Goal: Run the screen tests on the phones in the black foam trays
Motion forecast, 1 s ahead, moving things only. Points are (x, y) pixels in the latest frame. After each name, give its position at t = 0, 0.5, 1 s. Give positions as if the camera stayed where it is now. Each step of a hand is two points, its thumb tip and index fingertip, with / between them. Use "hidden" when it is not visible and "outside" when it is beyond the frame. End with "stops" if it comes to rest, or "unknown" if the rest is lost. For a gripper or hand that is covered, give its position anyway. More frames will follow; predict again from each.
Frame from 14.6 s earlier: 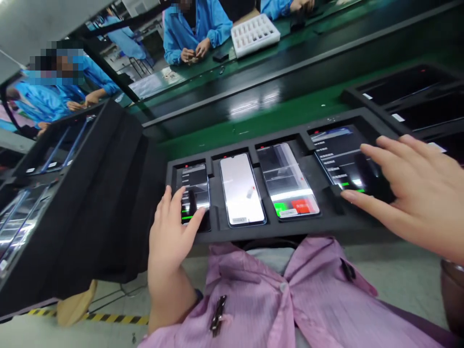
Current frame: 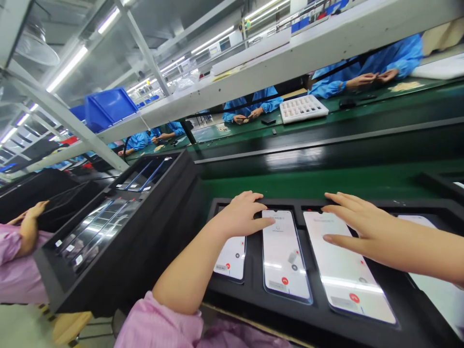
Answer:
left hand: (272, 222)/(267, 212) (274, 216)/(267, 214) (290, 223)/(264, 213)
right hand: (325, 236)/(322, 212) (323, 227)/(325, 216) (316, 228)/(322, 214)

